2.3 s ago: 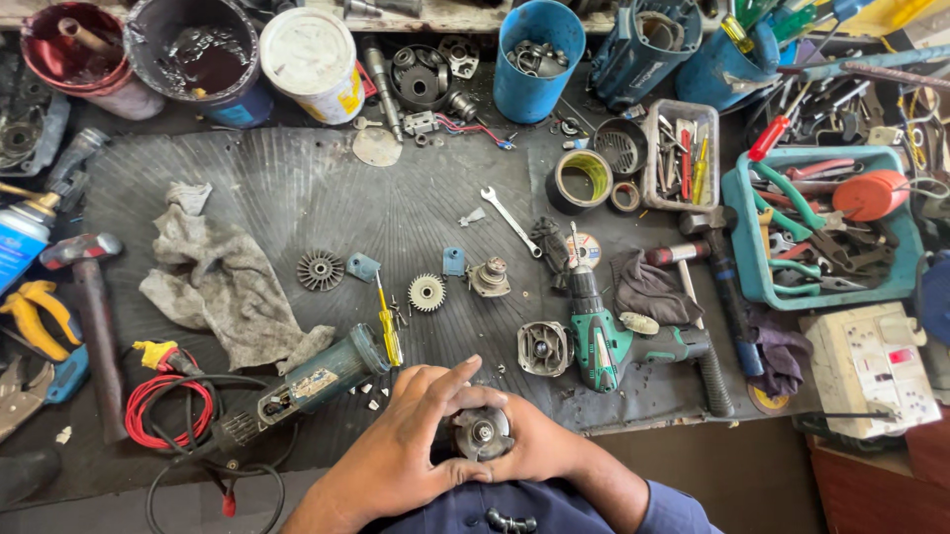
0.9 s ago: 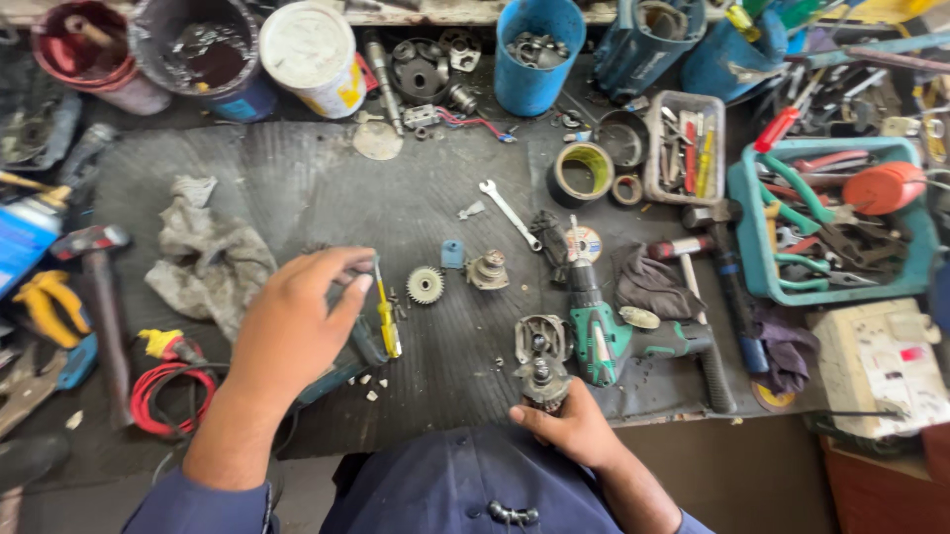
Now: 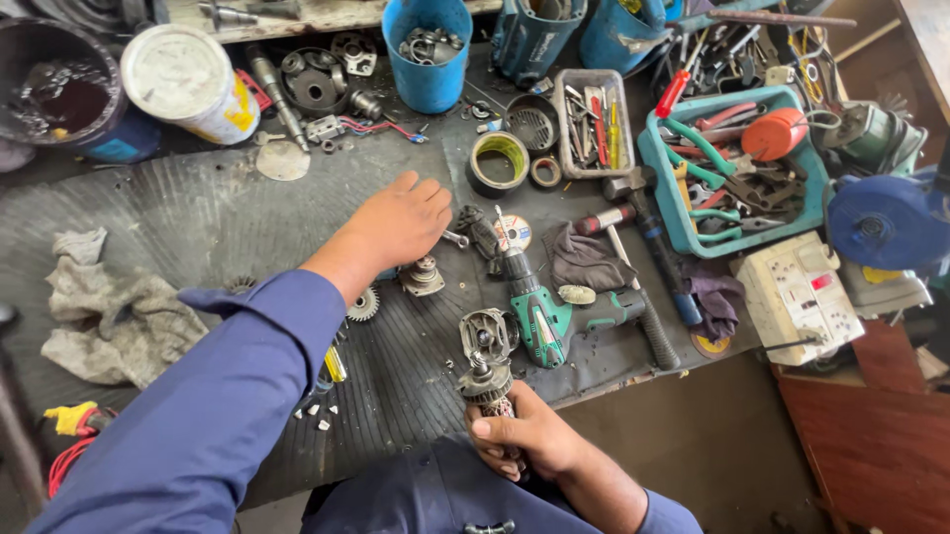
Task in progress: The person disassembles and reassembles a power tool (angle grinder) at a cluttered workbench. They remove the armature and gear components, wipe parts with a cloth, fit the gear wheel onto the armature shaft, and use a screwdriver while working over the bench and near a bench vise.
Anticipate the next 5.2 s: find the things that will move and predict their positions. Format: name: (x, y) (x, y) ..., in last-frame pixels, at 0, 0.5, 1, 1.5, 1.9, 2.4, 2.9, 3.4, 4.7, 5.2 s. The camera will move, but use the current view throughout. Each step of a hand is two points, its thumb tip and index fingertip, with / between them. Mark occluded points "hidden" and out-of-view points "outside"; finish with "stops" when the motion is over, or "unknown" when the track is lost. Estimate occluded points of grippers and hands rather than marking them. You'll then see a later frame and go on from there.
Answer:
motor armature with fan and bearing plate: (488, 392) (483, 409) (461, 431) (317, 523) outside outside (349, 465) (451, 427) (451, 499) (430, 470)
small silver combination wrench: (451, 236) (430, 253) (360, 233) (241, 474) outside outside (329, 470) (377, 405) (386, 394) (386, 394)
left hand: (444, 223)/(437, 219) (422, 238)/(419, 236) (351, 258)/(368, 205) (265, 481)/(271, 443) outside/(215, 531) outside/(266, 531) (318, 459)/(298, 467) (394, 450)/(393, 402) outside/(435, 458) (430, 480)/(419, 435)
right hand: (480, 425)/(491, 433) (483, 436)/(494, 449) (464, 469)/(463, 475) outside outside outside (348, 506)/(364, 457) (448, 461)/(433, 434) outside/(461, 503) (441, 506)/(448, 467)

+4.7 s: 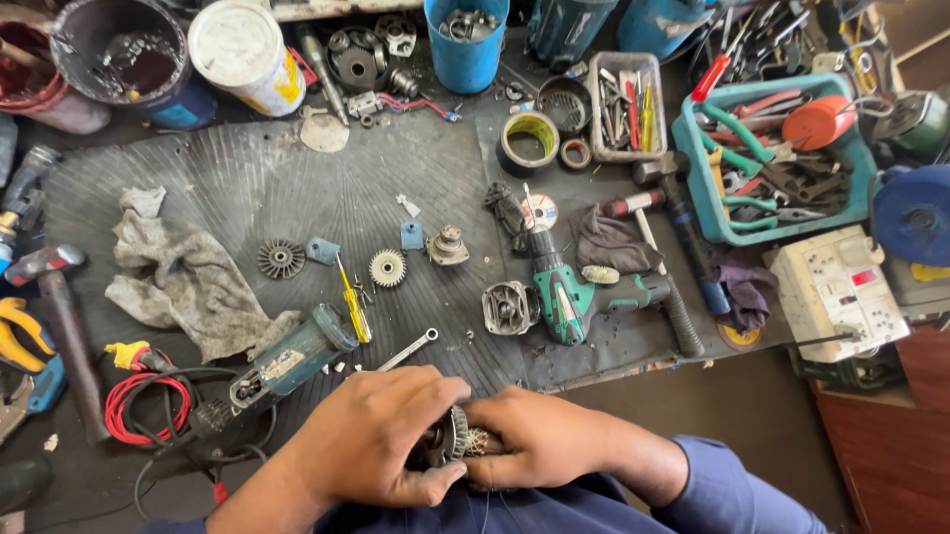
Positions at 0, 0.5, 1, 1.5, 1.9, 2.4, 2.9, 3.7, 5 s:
motor armature with fan and bearing plate: (465, 438) (446, 413) (440, 412) (462, 432) (469, 421) (469, 383) (465, 378) (464, 374) (466, 368)
left hand: (456, 473)/(452, 396) (446, 418)/(438, 378) (448, 412)/(430, 354) (440, 483)/(454, 376) (433, 465)/(440, 377) (433, 376)/(412, 375) (438, 369)/(422, 376) (434, 369)/(419, 367) (439, 363)/(429, 350)
right hand: (473, 476)/(474, 446) (455, 448)/(464, 415) (460, 446)/(471, 412) (468, 471)/(465, 442) (471, 469)/(457, 442) (475, 414)/(466, 393) (475, 398)/(479, 380) (473, 398)/(476, 378) (471, 393)/(471, 370)

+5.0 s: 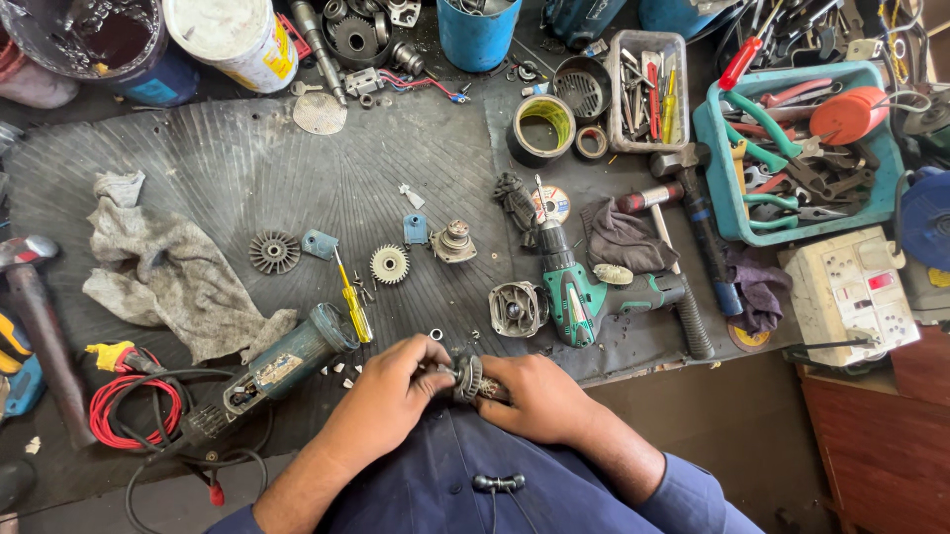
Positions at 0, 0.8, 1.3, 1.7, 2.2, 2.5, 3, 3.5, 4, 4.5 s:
motor armature with fan and bearing plate: (477, 381) (487, 396) (494, 469) (491, 418) (525, 348) (511, 345) outside outside outside outside
left hand: (449, 376)/(437, 361) (490, 432)/(464, 367) (475, 475)/(447, 436) (492, 457)/(450, 387) (446, 338)/(423, 319) (407, 340)/(409, 322) outside outside outside outside
right hand: (481, 407)/(481, 381) (498, 415)/(500, 387) (516, 472)/(524, 443) (508, 441)/(518, 410) (508, 377)/(506, 348) (506, 387)/(505, 323) outside/(262, 506) outside outside outside

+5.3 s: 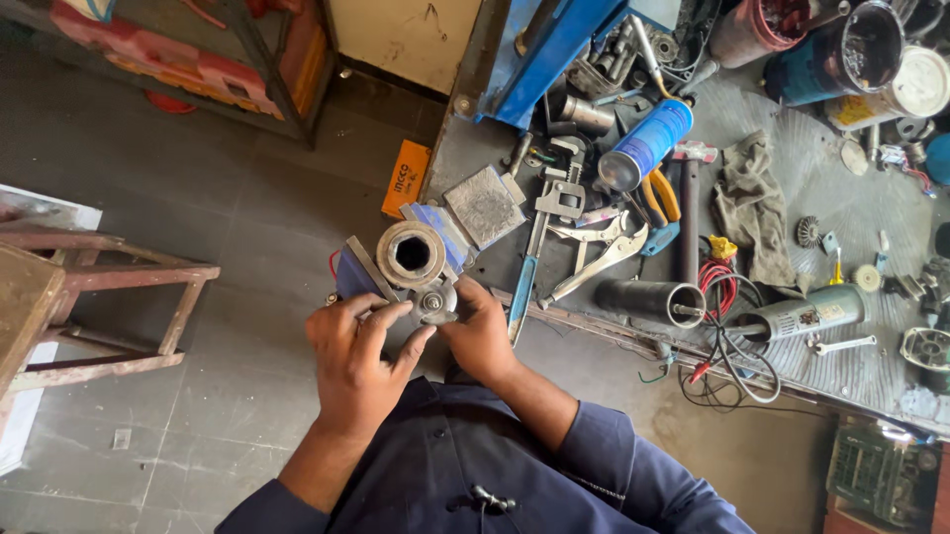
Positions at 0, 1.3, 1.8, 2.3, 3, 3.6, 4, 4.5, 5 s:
motor armature with fan and bearing plate: (433, 303) (487, 256) (463, 246) (470, 257) (484, 266) (524, 347) (471, 384) (447, 443) (569, 399)
steel vise handle: hidden (355, 320) (359, 329) (322, 317) (335, 310) stops
red and black wires: (332, 263) (332, 263) (332, 263) (332, 263) (332, 263) (338, 258) (203, 316) (350, 263) (417, 176)
left hand: (429, 333)/(403, 303) (341, 281)/(372, 283) (360, 314)/(403, 352) (353, 349)/(325, 357) (307, 394)/(284, 354) (327, 303)/(309, 245) (81, 349)/(41, 304) (306, 460)/(291, 361) (393, 107)/(426, 83)
right hand: (416, 309)/(417, 275) (414, 301)/(427, 196) (412, 298)/(399, 227) (422, 297)/(404, 234) (428, 299)/(422, 228) (470, 368)/(455, 341) (424, 400)/(410, 379) (406, 486)/(394, 453) (521, 397)/(517, 368)

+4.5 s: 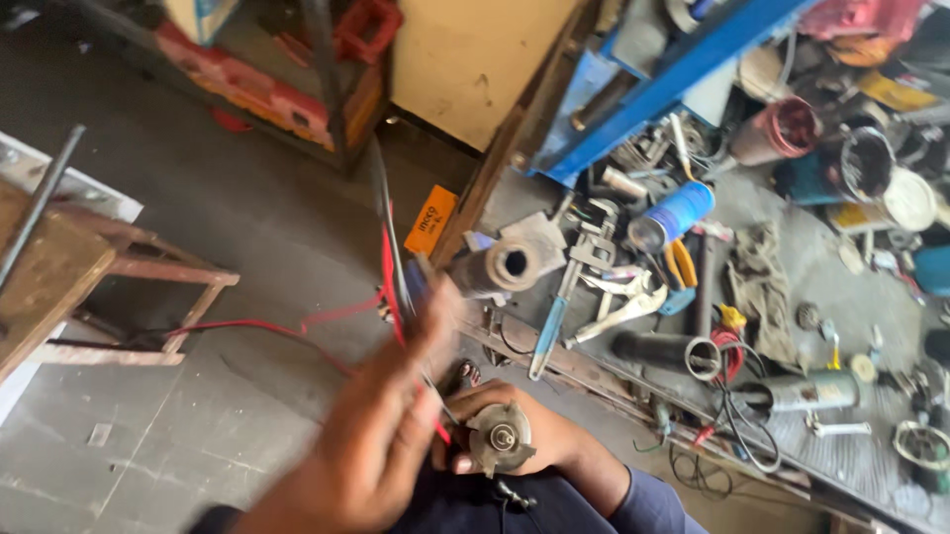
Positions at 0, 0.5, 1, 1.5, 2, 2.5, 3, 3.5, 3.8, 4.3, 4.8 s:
motor armature with fan and bearing plate: (500, 436) (585, 409) (665, 327) (726, 437) (601, 349) (546, 348) (553, 336) (601, 276) (605, 287) (600, 300) (600, 300)
steel vise handle: (391, 317) (391, 317) (391, 317) (391, 317) (391, 317) (391, 317) (391, 317) (388, 305) (386, 309) (407, 349) (405, 353)
red and black wires: (395, 282) (565, 222) (669, 127) (483, 348) (546, 163) (456, 257) (505, 223) (566, 289) stops
left hand: (430, 401)/(441, 316) (550, 147)/(584, 135) (575, 104)/(612, 53) (299, 270)/(312, 237) (361, 166)/(378, 181) (396, 251)/(404, 268) (422, 200)/(425, 189) (429, 274)/(442, 238) (436, 280)/(435, 252) (485, 383)/(475, 389) (470, 380)/(453, 373)
right hand: (460, 469)/(453, 438) (573, 401)/(570, 377) (659, 303)/(654, 296) (698, 433)/(690, 416) (594, 327)/(582, 327) (534, 321)/(525, 334) (544, 306)/(547, 288) (605, 268)/(672, 227) (603, 272)/(676, 237) (581, 299)/(652, 266) (508, 293)/(516, 256)

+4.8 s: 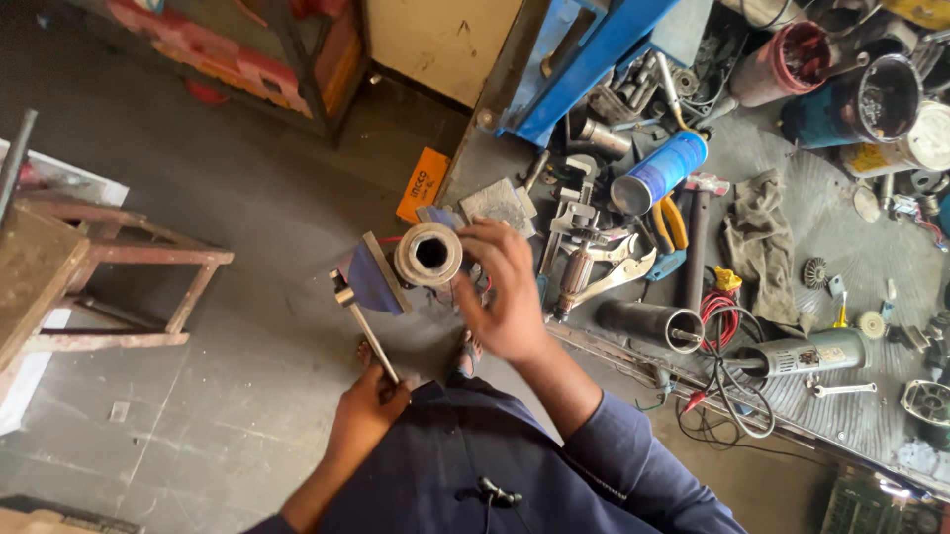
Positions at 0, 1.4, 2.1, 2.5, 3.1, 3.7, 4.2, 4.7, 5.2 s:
motor armature with fan and bearing plate: (577, 268) (577, 268) (577, 268) (577, 268) (577, 268) (581, 257) (572, 273) (482, 340) (431, 323)
steel vise handle: (368, 337) (301, 234) (344, 299) stops
long hollow steel cylinder: (429, 255) (426, 261) (464, 250) (824, 262) (767, 206) (759, 206) stops
left hand: (424, 368)/(409, 359) (316, 272)/(330, 213) (331, 313)/(343, 290) (360, 324)/(373, 303) (415, 352)/(419, 342) (645, 287)/(601, 253) (644, 308)/(607, 284) (509, 375)/(480, 337) (438, 354)/(413, 283)
right hand: (452, 277)/(456, 236) (401, 298)/(399, 236) (508, 373)/(506, 306) (827, 334)/(814, 325) (798, 229)/(837, 212) (777, 357)/(839, 329) (692, 447)/(722, 432) (509, 407)/(500, 351) (448, 334)/(434, 307)

